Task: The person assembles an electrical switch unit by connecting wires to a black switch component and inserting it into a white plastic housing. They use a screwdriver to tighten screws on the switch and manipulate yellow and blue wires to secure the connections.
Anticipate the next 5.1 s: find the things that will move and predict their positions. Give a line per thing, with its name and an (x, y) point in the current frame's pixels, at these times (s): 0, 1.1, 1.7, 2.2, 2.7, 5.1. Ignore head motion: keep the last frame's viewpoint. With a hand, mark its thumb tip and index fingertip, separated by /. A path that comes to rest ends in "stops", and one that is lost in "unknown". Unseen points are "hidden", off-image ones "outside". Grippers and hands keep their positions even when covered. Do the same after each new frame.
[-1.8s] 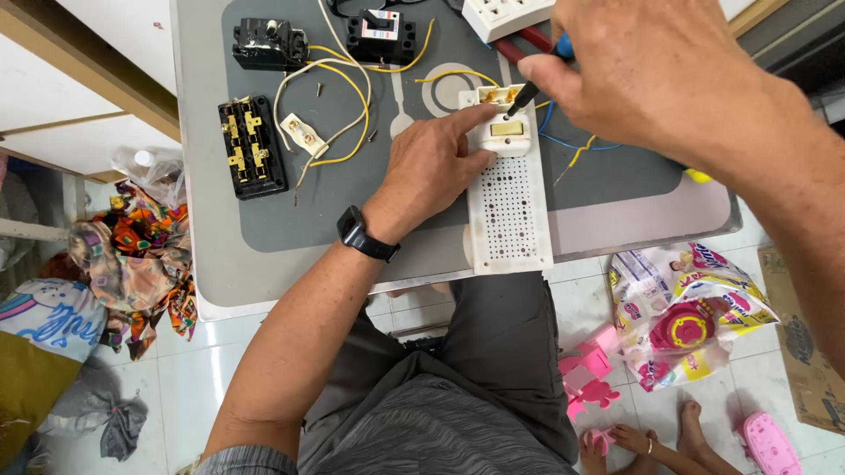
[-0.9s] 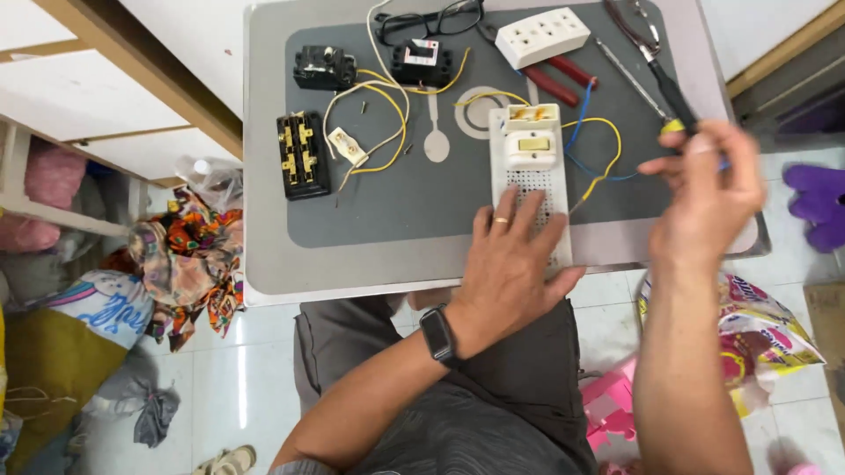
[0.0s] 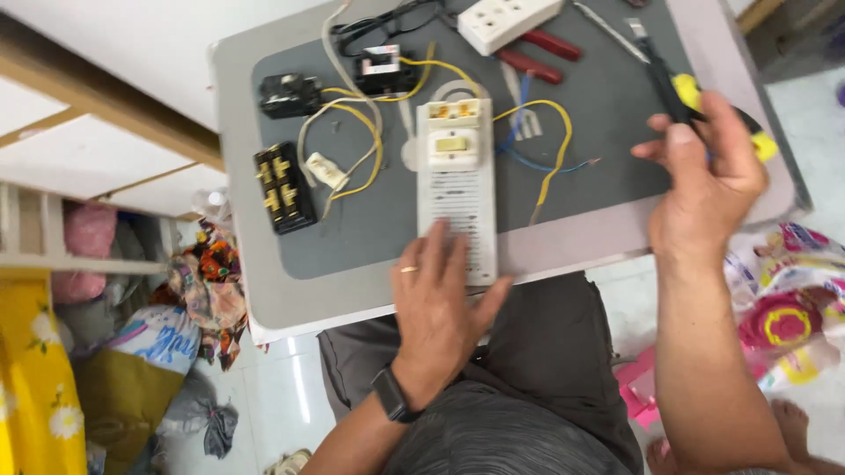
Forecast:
black screwdriver with blue cap: (667, 90) (710, 105) hidden hidden (604, 128) (469, 49)
black socket block with brass contacts: (284, 187) (274, 178) (268, 223) (263, 238) (373, 240) (372, 240)
long white wire: (346, 77) (346, 77) (346, 77) (346, 77) (346, 77) (416, 33)
left hand: (506, 277)/(464, 240) (290, 199)/(236, 161) (286, 244)/(230, 215) (281, 261)/(210, 242) (387, 266)/(339, 225) unknown

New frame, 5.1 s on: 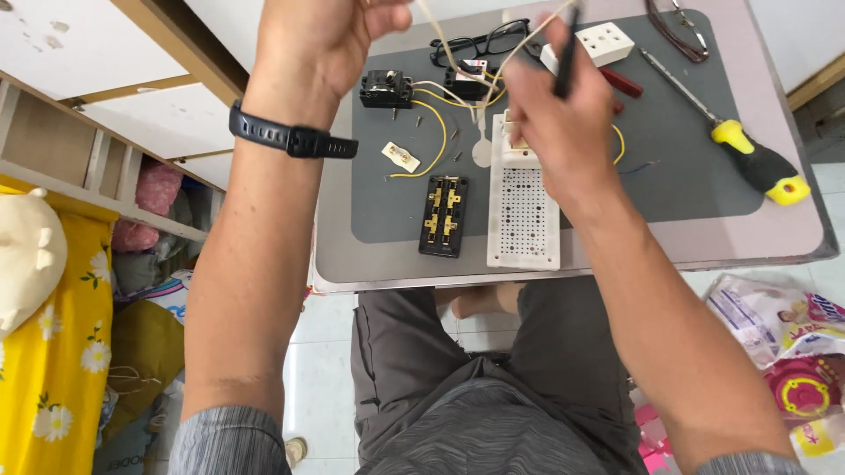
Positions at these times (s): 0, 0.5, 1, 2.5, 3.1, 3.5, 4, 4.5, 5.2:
black screwdriver with blue cap: (566, 59) (660, 18) outside (488, 271) (520, 255) (527, 289) (512, 295) (581, 277) (479, 252)
black socket block with brass contacts: (444, 215) (444, 215) (444, 215) (444, 215) (444, 215) (444, 215) (444, 215) (445, 211) (431, 246)
short white wire: hidden (296, 113) (322, 124) (421, 268) (463, 288) (430, 260) (440, 312) hidden hidden
long white wire: (518, 47) (576, 31) hidden (497, 102) stops
right hand: (517, 68)/(543, 26) outside/(618, 6) outside (453, 272)/(472, 300) (480, 288)/(503, 317) (481, 278)/(486, 238) (469, 311)/(481, 334) (533, 269)/(519, 272) (450, 262)/(442, 267)

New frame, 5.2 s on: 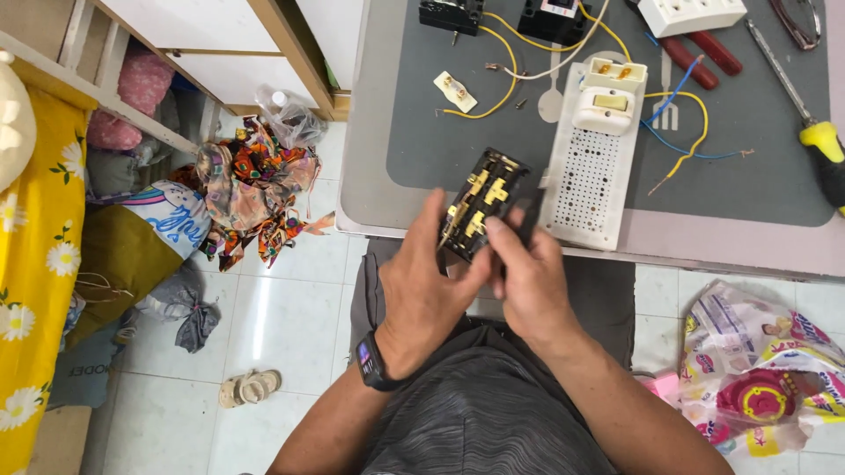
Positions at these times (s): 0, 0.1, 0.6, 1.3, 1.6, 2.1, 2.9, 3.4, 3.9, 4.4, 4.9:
black screwdriver with blue cap: (529, 219) (539, 220) (593, 203) (599, 211) (596, 212) (602, 218) (604, 226) (591, 211) (543, 193) (492, 135) (486, 138)
black socket block with brass contacts: (482, 203) (490, 208) (535, 214) (541, 230) (539, 235) (532, 229) (528, 225) (521, 222) (473, 186) (460, 183) (452, 178)
short white wire: hidden hidden (455, 314) (478, 312) (482, 313) (473, 280) (492, 292) (482, 310) (471, 177) (455, 168) hidden
left hand: (487, 246)/(437, 187) (496, 262)/(446, 200) (465, 243)/(476, 228) (483, 250)/(495, 236) (490, 251)/(505, 241) (491, 242)/(498, 226) (491, 246)/(489, 217) (491, 246)/(505, 225) (469, 195)/(466, 173) (452, 181)/(448, 161) (445, 189)/(446, 159)
right hand: (496, 224)/(482, 229) (508, 220)/(498, 229) (560, 211)/(539, 189) (567, 222)/(547, 192) (563, 224)/(542, 196) (560, 228)/(547, 188) (555, 228)/(552, 183) (549, 216)/(536, 182) (518, 199)/(507, 202) (472, 151)/(468, 147) (469, 141)/(474, 160)

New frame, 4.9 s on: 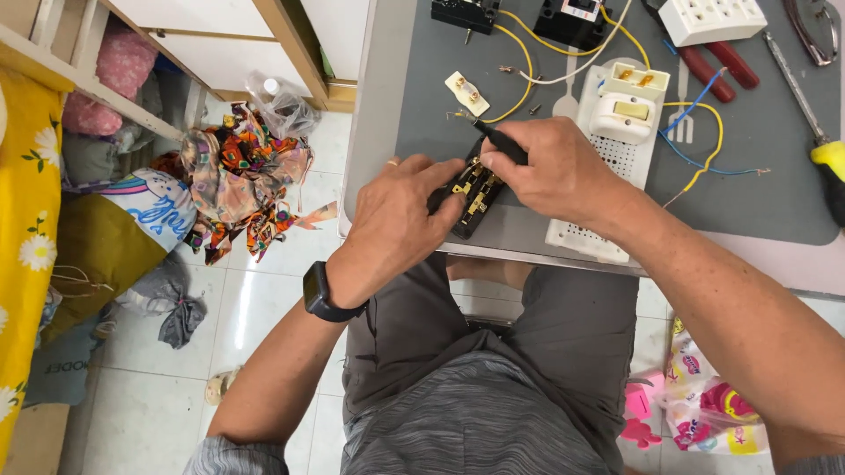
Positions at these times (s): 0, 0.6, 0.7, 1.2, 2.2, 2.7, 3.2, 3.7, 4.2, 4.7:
black screwdriver with blue cap: (506, 144) (498, 124) (497, 127) (503, 141) (486, 165) (478, 167) (529, 161) (501, 201) (487, 216) (563, 190)
left hand: (461, 197)/(462, 165) (453, 161)/(465, 157) (452, 162)/(463, 157) (459, 154)/(470, 150) (488, 215)/(466, 173) (486, 211)/(467, 172) (487, 214)/(468, 170) (485, 212)/(467, 169) (479, 219)/(469, 173) (498, 204)/(468, 166)
right hand: (487, 147)/(492, 167) (486, 136)/(486, 153) (487, 134)/(487, 155) (491, 136)/(502, 162) (484, 164)/(486, 162) (478, 173)/(483, 169) (507, 167)/(496, 177) (489, 196)/(474, 165) (488, 205)/(475, 177) (562, 214)/(544, 164)

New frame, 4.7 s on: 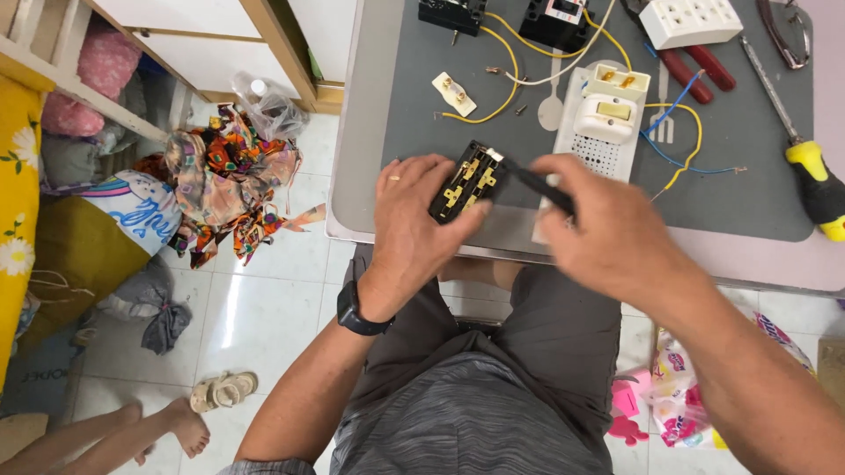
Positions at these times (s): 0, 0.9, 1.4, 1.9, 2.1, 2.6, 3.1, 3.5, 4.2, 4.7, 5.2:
black screwdriver with blue cap: (548, 191) (546, 131) (504, 132) (495, 120) (497, 121) (502, 123) (487, 128) (484, 129) (520, 122) (814, 290) (797, 263)
black socket block with brass contacts: (467, 185) (475, 188) (475, 187) (468, 189) (469, 190) (471, 189) (471, 193) (469, 193) (480, 190) (481, 200) (493, 166)
short white wire: hidden (370, 266) (370, 266) (370, 266) (370, 266) (370, 266) hidden hidden hidden hidden (446, 282)
left hand: (485, 206)/(455, 168) (451, 171)/(461, 178) (453, 170)/(461, 179) (449, 170)/(457, 181) (450, 171)/(457, 182) (451, 172)/(457, 181) (454, 171)/(460, 180) (453, 171)/(459, 177) (457, 172)/(463, 175) (482, 244)/(459, 182) (493, 195)/(478, 131)
right hand: (547, 215)/(530, 166) (552, 129)/(553, 120) (510, 122)/(513, 108) (470, 121)/(509, 100) (469, 132)/(519, 116) (473, 130)/(532, 112) (462, 138)/(521, 116) (470, 134)/(511, 117) (504, 119)/(543, 120) outside/(820, 267) outside/(799, 221)

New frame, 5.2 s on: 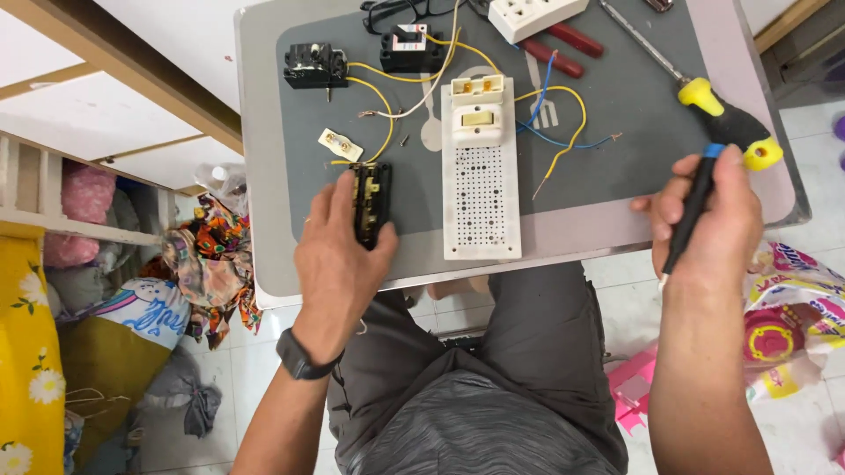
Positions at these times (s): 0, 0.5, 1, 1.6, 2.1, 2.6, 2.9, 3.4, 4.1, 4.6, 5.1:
black screwdriver with blue cap: (691, 211) (662, 175) (662, 181) (661, 181) (662, 179) (663, 183) (661, 181) (689, 177) (678, 182) stops
white perforated board with switch: (481, 169) (481, 169) (481, 169) (481, 169) (481, 169) (481, 169) (481, 169) (517, 133) (529, 167) stops
short white wire: (359, 325) (347, 279) stops
yellow wire: (584, 112) (584, 112) (584, 112) (578, 80) (547, 20) outside (644, 94) stops
black switch with yellow leads: (316, 66) (316, 66) (316, 66) (316, 66) (316, 66) (316, 66) (316, 66) (316, 66) (316, 66) (298, 42) (278, 17)
left hand: (386, 229)/(350, 176) (356, 157)/(338, 120) (565, 169)/(553, 146) (566, 105)/(571, 60) outside outside (556, 59)/(535, 36) (551, 196)/(559, 104) (496, 102)/(498, 106) (335, 43)/(374, 9) (277, 38)/(281, 2)
right hand: (733, 154)/(679, 169) (699, 111)/(657, 133) (694, 116)/(659, 137) (688, 123)/(654, 140) (691, 121)/(655, 142) (689, 120)/(653, 143) (688, 120)/(653, 142) (738, 125)/(691, 135) (723, 122)/(677, 140) (720, 124)/(676, 139) (716, 120)/(672, 137)

